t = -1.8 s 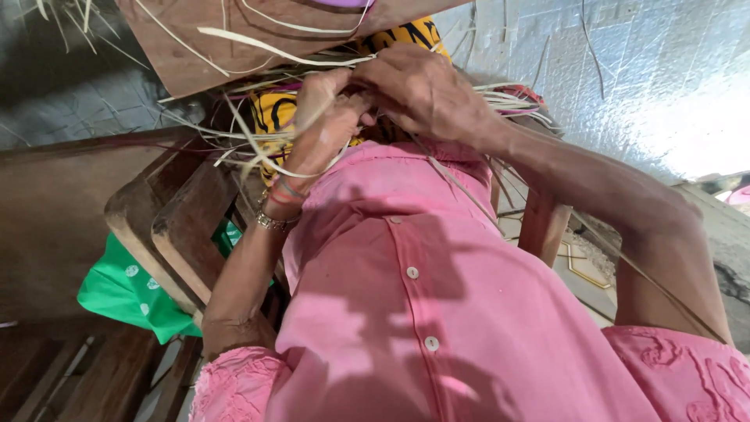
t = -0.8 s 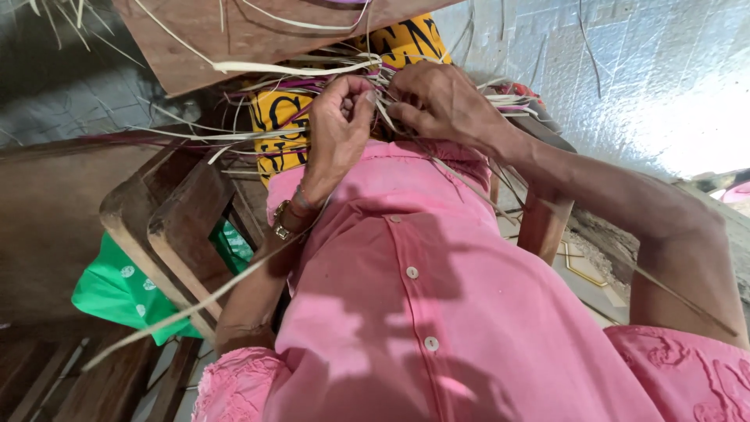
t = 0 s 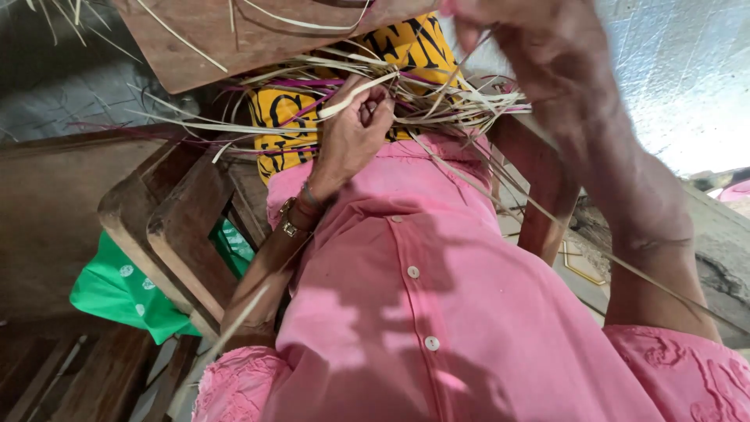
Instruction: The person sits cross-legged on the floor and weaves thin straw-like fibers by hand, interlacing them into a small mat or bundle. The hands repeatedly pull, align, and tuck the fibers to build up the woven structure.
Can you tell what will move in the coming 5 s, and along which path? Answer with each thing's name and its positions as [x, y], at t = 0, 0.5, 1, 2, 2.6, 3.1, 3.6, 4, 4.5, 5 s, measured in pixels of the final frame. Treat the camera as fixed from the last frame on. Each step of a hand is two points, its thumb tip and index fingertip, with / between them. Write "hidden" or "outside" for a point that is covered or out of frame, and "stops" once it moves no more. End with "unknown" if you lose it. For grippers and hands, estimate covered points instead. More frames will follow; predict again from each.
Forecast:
woven piece of cream and purple fibers: [393, 98] [392, 100] [390, 97] [385, 90] [393, 84] stops
left hand: [388, 103]/[388, 111] [385, 97]/[384, 113] [382, 105]/[386, 105] [382, 98]/[385, 91] [383, 86]/[385, 85] [375, 93]/[382, 83] [382, 87]/[382, 84] [388, 86]/[386, 86] [386, 88]/[384, 86] [382, 85]/[379, 87]
right hand: [462, 6]/[466, 17] [424, 58]/[409, 40] [426, 42]/[413, 43] [391, 93]/[403, 104] [441, 41]/[423, 55] [411, 107]/[417, 96] [415, 63]/[409, 68] [412, 122]/[412, 115] [417, 64]/[414, 63] [400, 81]/[395, 96]

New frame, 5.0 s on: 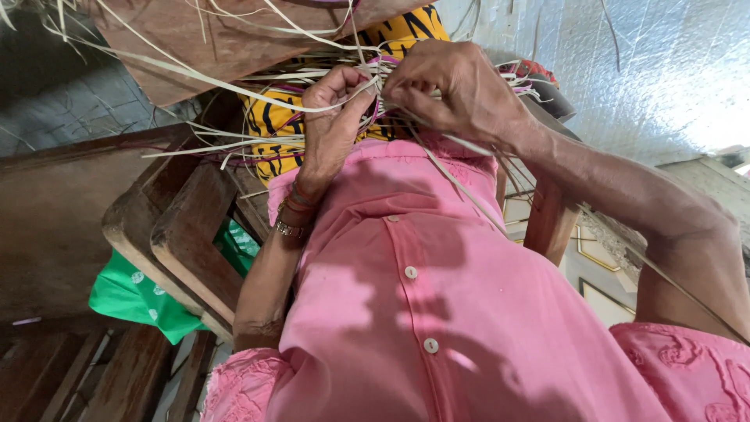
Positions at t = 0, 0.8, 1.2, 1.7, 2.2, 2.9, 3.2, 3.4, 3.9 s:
woven piece of cream and purple fibers: [379, 87] [382, 92] [382, 94] [379, 89] [378, 92] [340, 120] [335, 119] [342, 120] [346, 119]
left hand: [374, 86]/[371, 89] [376, 91]/[370, 94] [372, 92]/[369, 104] [364, 85]/[373, 86] [359, 102]/[371, 98] [327, 120]/[338, 110] [328, 128]/[336, 120] [336, 130]/[333, 123] [345, 122]/[338, 118]
right hand: [388, 87]/[384, 102] [373, 138]/[368, 135] [369, 154]/[367, 147] [397, 110]/[389, 95] [385, 123]/[379, 40] [356, 134]/[343, 97] [335, 132]/[347, 131] [352, 133]/[372, 127] [359, 123]/[358, 121]

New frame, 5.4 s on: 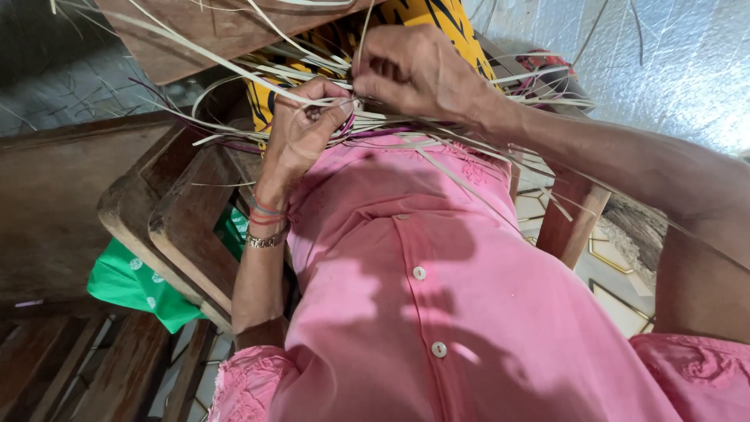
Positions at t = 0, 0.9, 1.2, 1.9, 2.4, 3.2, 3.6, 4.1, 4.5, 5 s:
left hand: [351, 105]/[349, 107] [360, 107]/[344, 111] [353, 102]/[354, 105] [346, 105]/[350, 104] [343, 97]/[335, 116] [340, 88]/[326, 120] [330, 80]/[320, 118] [329, 81]/[318, 120] [341, 116]/[337, 120] [342, 123]/[341, 121]
right hand: [350, 81]/[363, 82] [364, 80]/[371, 82] [361, 69]/[368, 71] [360, 99]/[353, 93] [370, 105]/[369, 94] [376, 116]/[383, 107] [384, 120]/[393, 112] [372, 113]/[390, 106] [358, 99]/[370, 87] [341, 110]/[355, 92]

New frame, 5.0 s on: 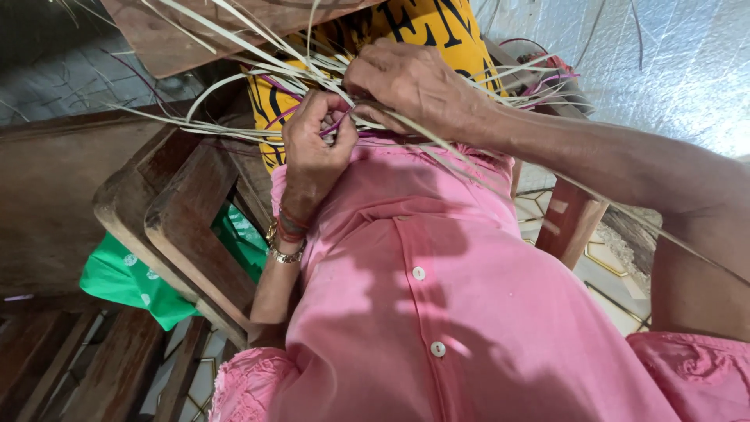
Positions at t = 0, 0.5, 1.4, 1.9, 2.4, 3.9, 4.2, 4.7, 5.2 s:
woven piece of cream and purple fibers: [352, 105] [350, 108] [356, 109] [361, 111] [358, 108] [351, 104] [369, 102] [341, 102] [343, 108]
left hand: [345, 119]/[344, 117] [337, 114]/[332, 127] [348, 106]/[355, 97] [350, 113]/[350, 111] [355, 105]/[349, 116] [352, 96]/[347, 101] [354, 84]/[351, 92] [328, 91]/[316, 112] [289, 91]/[291, 97]
right hand: [345, 106]/[359, 88] [351, 99]/[356, 101] [361, 101]/[353, 89] [378, 109]/[384, 96] [362, 93]/[356, 87] [344, 131]/[381, 150] [355, 103]/[362, 135] [346, 131]/[363, 127] [345, 92]/[355, 102]

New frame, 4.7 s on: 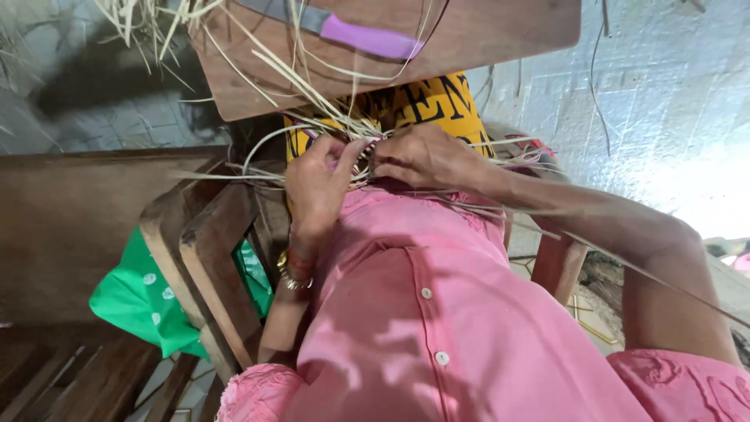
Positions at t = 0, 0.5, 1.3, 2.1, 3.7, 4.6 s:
long cream fiber strip: hidden hidden hidden outside outside [256, 175]
left hand: [361, 141]/[347, 157] [334, 137]/[334, 142] [329, 124]/[328, 125] outside outside [247, 181]/[257, 190]
right hand: [372, 173]/[385, 171] [378, 141]/[384, 149] [375, 121]/[373, 121] [378, 107]/[372, 102] outside [262, 168]/[264, 167]

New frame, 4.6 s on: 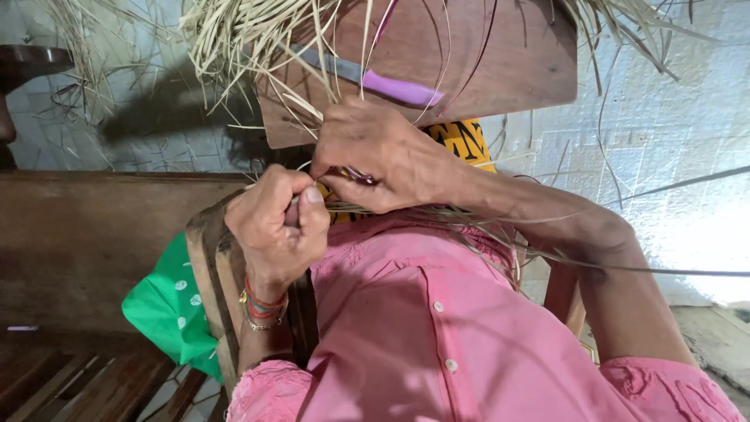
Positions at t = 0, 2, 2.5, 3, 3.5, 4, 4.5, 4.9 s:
long cream fiber strip: hidden [154, 235] hidden hidden hidden hidden hidden [380, 62]
long cream fiber strip: hidden hidden hidden [251, 27] [262, 28] [116, 74] [155, 184] [236, 120]
left hand: [306, 189]/[310, 198] [54, 311]/[41, 319] [211, 52]/[225, 48] [243, 38]/[240, 35] [257, 48]/[257, 38] [83, 117]/[89, 118] outside/[23, 311] [321, 161]/[321, 163]

